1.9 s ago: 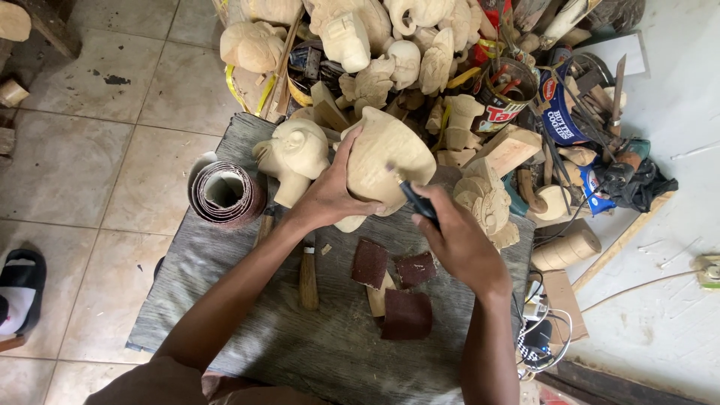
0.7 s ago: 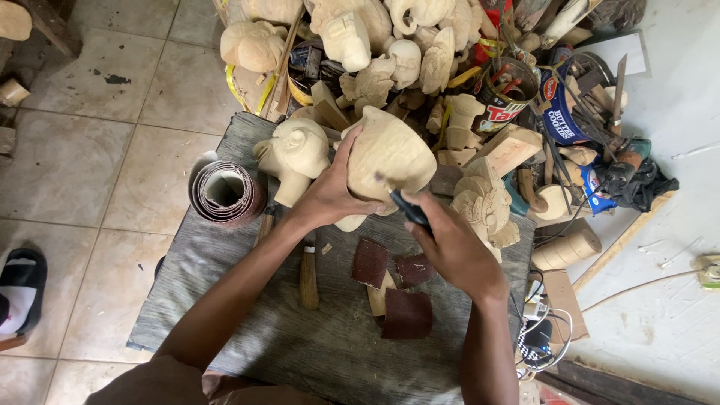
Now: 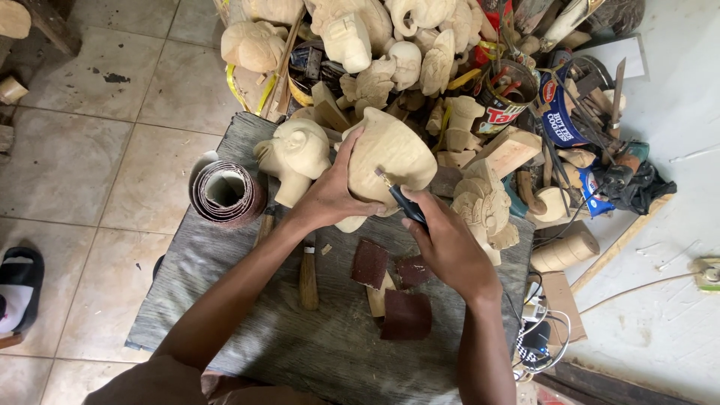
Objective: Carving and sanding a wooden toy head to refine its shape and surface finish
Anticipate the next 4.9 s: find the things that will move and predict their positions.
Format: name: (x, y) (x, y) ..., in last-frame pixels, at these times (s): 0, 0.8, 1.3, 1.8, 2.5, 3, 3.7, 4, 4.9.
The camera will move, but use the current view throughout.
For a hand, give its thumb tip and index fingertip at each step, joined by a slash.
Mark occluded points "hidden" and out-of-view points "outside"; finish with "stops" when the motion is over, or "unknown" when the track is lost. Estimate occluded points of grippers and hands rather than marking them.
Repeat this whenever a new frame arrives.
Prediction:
black corded rotary tool: (414, 211) (409, 219) (405, 221) (423, 210) (420, 213) (409, 217) (404, 216) (409, 214) (401, 220)
right hand: (404, 222)/(398, 197) (400, 229)/(390, 205) (396, 229)/(389, 206) (412, 230)/(410, 205) (411, 227)/(404, 204) (400, 229)/(393, 206) (396, 225)/(390, 202) (400, 227)/(393, 200) (393, 228)/(386, 202)

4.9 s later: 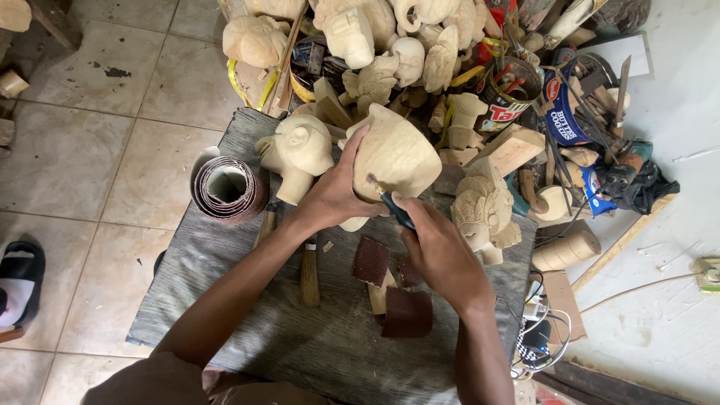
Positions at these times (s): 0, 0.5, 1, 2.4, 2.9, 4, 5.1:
black corded rotary tool: (404, 218) (409, 214) (405, 220) (408, 214) (408, 214) (409, 212) (417, 207)
right hand: (395, 226)/(389, 200) (397, 220)/(393, 192) (392, 228)/(386, 208) (395, 220)/(389, 195) (398, 222)/(392, 196) (399, 221)/(395, 196) (407, 215)/(403, 188)

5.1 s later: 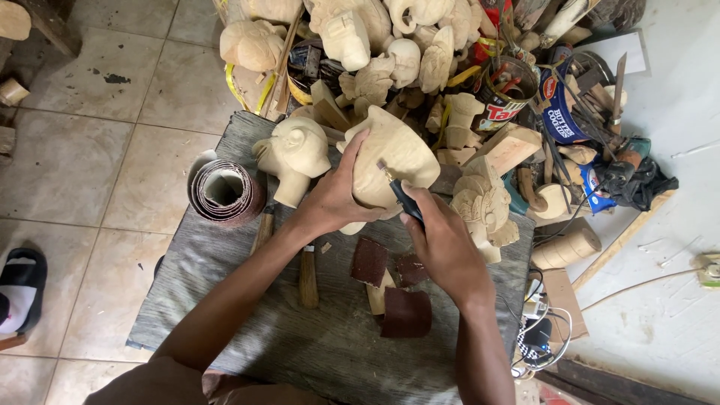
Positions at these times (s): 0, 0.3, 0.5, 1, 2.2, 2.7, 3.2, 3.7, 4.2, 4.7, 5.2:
black corded rotary tool: (412, 207) (410, 211) (423, 204) (415, 213) (444, 188) (442, 188) (436, 194) (430, 200) (443, 190) (436, 193) (430, 197)
right hand: (402, 215)/(398, 188) (398, 218)/(393, 191) (415, 218)/(409, 192) (404, 220)/(398, 195) (431, 200)/(436, 170) (431, 193)/(433, 166) (427, 206)/(427, 179) (420, 213)/(417, 186) (429, 207)/(429, 180) (425, 204)/(425, 177) (421, 213)/(418, 184)

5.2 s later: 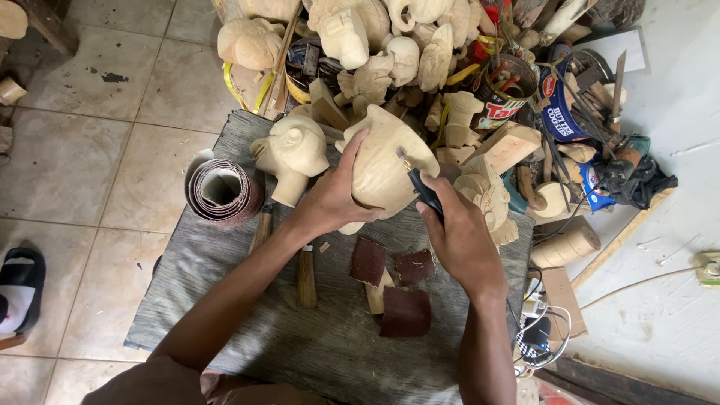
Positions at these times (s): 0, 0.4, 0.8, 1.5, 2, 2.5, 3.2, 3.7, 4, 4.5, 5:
black corded rotary tool: (429, 196) (442, 187) (433, 193) (436, 192) (431, 195) (430, 197) (434, 196) (428, 197) (435, 194) (419, 204) (421, 201)
right hand: (420, 212)/(417, 183) (434, 198)/(435, 170) (424, 205)/(421, 178) (428, 202)/(426, 175) (423, 214)/(420, 187) (422, 206)/(419, 178) (426, 208)/(424, 180) (420, 213)/(415, 191) (424, 206)/(424, 181) (411, 217)/(406, 190) (415, 216)/(409, 192)

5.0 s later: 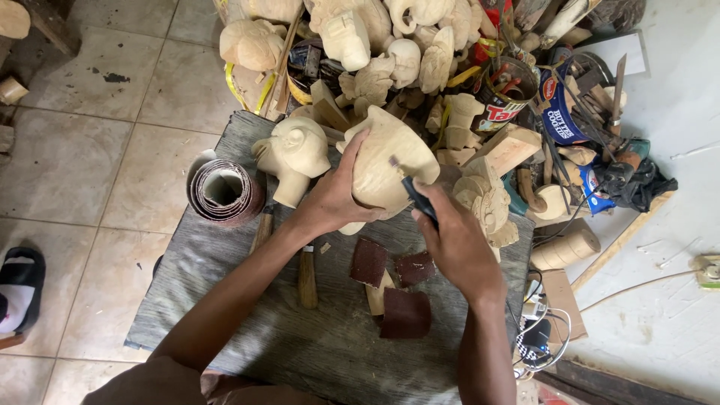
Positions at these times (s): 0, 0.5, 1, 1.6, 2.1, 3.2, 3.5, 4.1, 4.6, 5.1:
black corded rotary tool: (422, 202) (426, 196) (427, 198) (423, 204) (412, 206) (434, 193) (432, 193) (417, 198) (430, 193) (440, 197)
right hand: (416, 217)/(410, 193) (416, 211)/(416, 182) (417, 213)/(413, 188) (415, 219)/(410, 195) (404, 218)/(399, 193) (435, 210)/(430, 159) (434, 212)/(426, 169) (424, 217)/(409, 171) (433, 211)/(423, 164) (436, 220)/(442, 173)

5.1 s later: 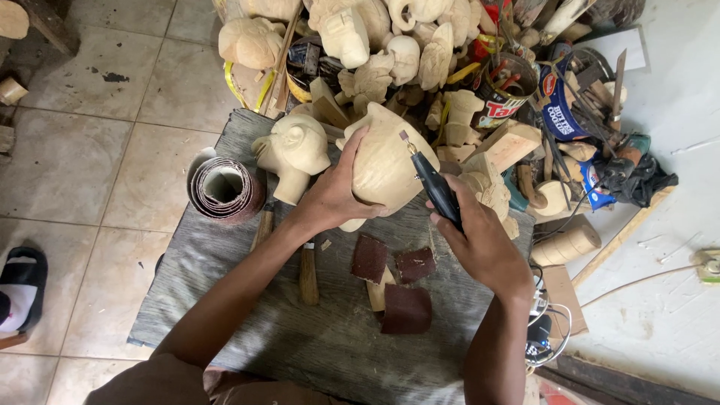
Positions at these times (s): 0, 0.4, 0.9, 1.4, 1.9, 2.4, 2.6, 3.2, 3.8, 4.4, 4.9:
black corded rotary tool: (440, 192) (450, 186) (442, 208) (440, 216) (423, 240) (402, 263) stops
small worn maroon sandpaper piece with white backing: (415, 264) (415, 264) (415, 264) (415, 264) (415, 264) (424, 261) (427, 256) (446, 240) (405, 139) (371, 172) (368, 176)
right hand: (436, 215)/(442, 168) (444, 222)/(460, 164) (429, 251)/(454, 187) (426, 254)/(451, 193) (425, 273)/(428, 225) (425, 271)/(414, 247) (426, 275)/(419, 244) (459, 256)/(443, 235) (403, 165)/(398, 147) (378, 200)/(368, 183) (396, 179)/(385, 163)

